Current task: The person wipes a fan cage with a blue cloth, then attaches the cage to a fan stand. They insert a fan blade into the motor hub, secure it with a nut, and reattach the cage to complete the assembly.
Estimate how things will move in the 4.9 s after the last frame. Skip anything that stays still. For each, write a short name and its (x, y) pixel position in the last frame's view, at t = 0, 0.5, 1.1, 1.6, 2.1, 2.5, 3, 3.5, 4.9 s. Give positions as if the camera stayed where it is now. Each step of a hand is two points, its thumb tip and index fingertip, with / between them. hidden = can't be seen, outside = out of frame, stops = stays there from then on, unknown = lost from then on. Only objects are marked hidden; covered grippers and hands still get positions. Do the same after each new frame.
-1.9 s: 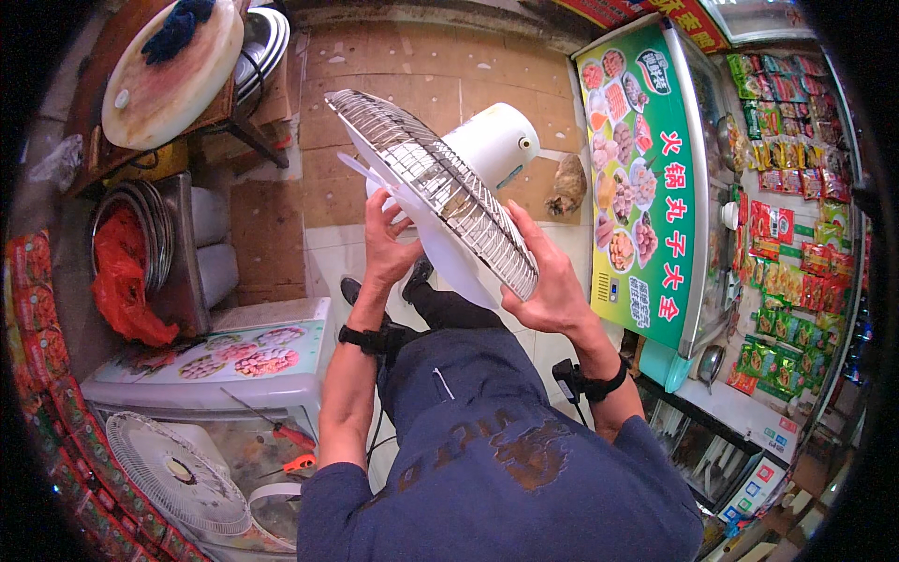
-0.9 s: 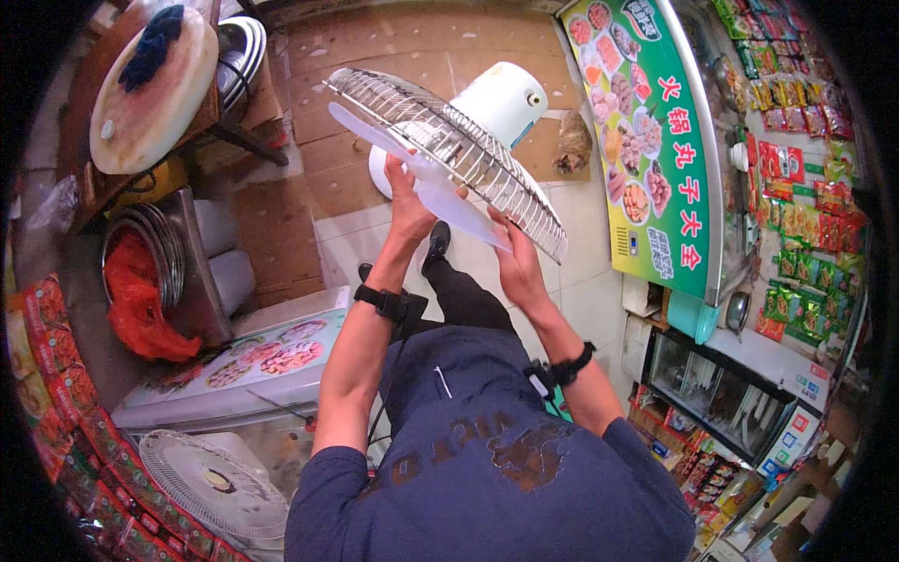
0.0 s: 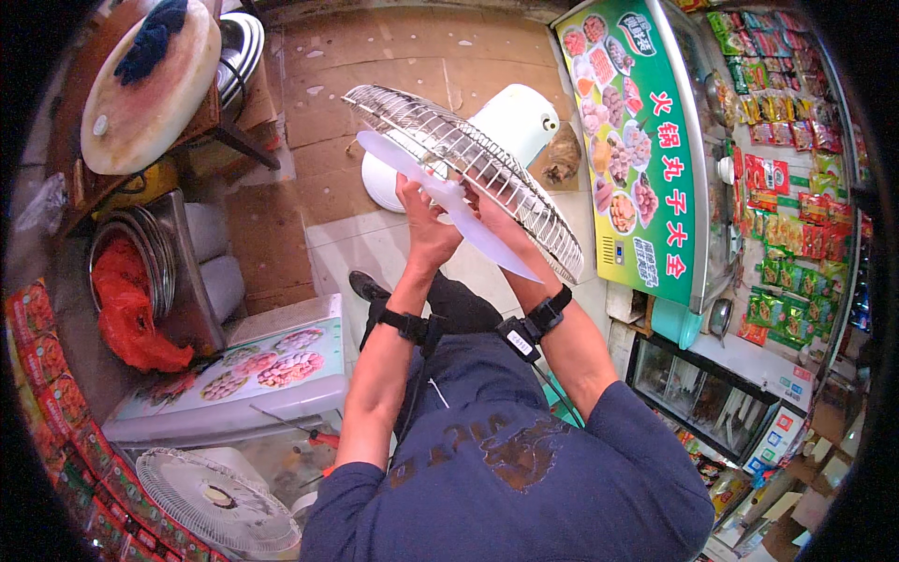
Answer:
translucent plastic fan blade: (442, 192) (445, 198) (447, 194) (441, 195) (420, 220) (415, 226) (407, 232) (397, 252) (391, 257)
left hand: (478, 216)/(426, 175) (482, 220)/(428, 178) (478, 215)/(428, 171) (478, 215)/(429, 173) (447, 247)/(401, 193) (431, 246)/(398, 195) (418, 261)/(397, 207) (407, 291)/(378, 209) (410, 281)/(343, 240)
right hand: (463, 173)/(455, 164) (468, 176)/(459, 170) (465, 176)/(449, 180) (467, 179)/(457, 180) (471, 168)/(461, 174) (464, 189)/(460, 177) (471, 180)/(461, 178) (432, 253)/(426, 238) (415, 261)/(406, 257)

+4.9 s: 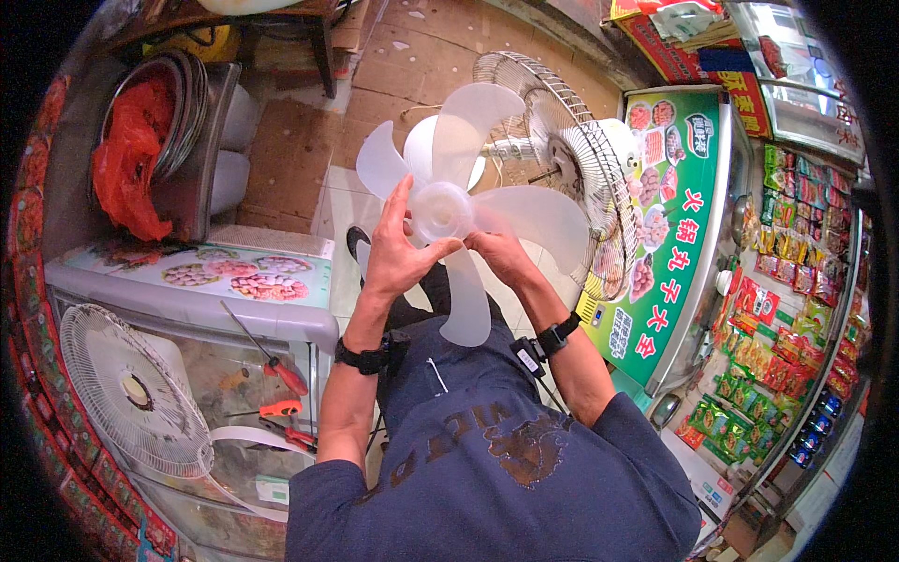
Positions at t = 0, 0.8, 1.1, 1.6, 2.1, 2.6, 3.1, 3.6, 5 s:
translucent plastic fan blade: (441, 214) (444, 216) (445, 211) (477, 207) (480, 201) (467, 191) (496, 186) stops
left hand: (453, 242)/(408, 175) (448, 250)/(417, 186) (452, 250)/(424, 184) (485, 234)/(470, 175) (478, 212)/(466, 170) (467, 201)/(461, 166) (496, 194)/(484, 162) (506, 196)/(482, 164) (503, 192)/(481, 164)
right hand: (460, 228)/(449, 222) (458, 225)/(446, 221) (465, 226)/(459, 217) (497, 218)/(498, 207) (508, 216)/(511, 199) (507, 208)/(516, 190) (531, 178)/(521, 171) (538, 178)/(529, 175) (535, 259)/(532, 236)

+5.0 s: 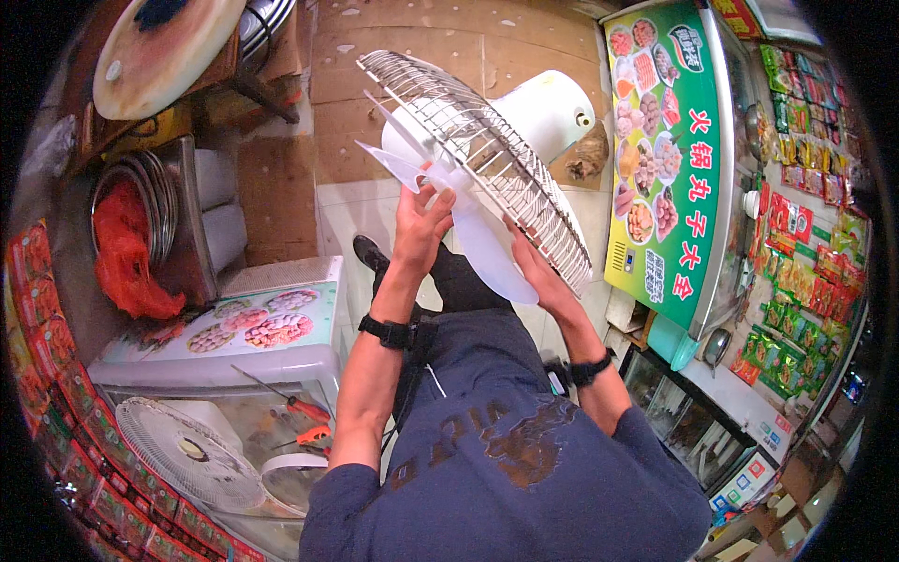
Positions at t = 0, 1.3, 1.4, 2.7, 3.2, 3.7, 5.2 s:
translucent plastic fan blade: (447, 184) (455, 179) (455, 180) (462, 197) (455, 202) (458, 200) (476, 172)
white pedestal fan with wire cage: (497, 150) (509, 143) (507, 142) (520, 147) (519, 149) (512, 154) (495, 143)
left hand: (449, 193)/(427, 164) (465, 194)/(437, 159) (464, 194)/(435, 159) (476, 236)/(439, 183) (469, 232)/(435, 184) (476, 238)/(439, 184) (505, 193)/(452, 153)
right hand: (511, 249)/(506, 222) (560, 85)/(561, 73) (559, 85)/(561, 72) (583, 103)/(583, 88) (583, 104)/(585, 89) (581, 109)/(584, 92) (538, 152)/(578, 72)

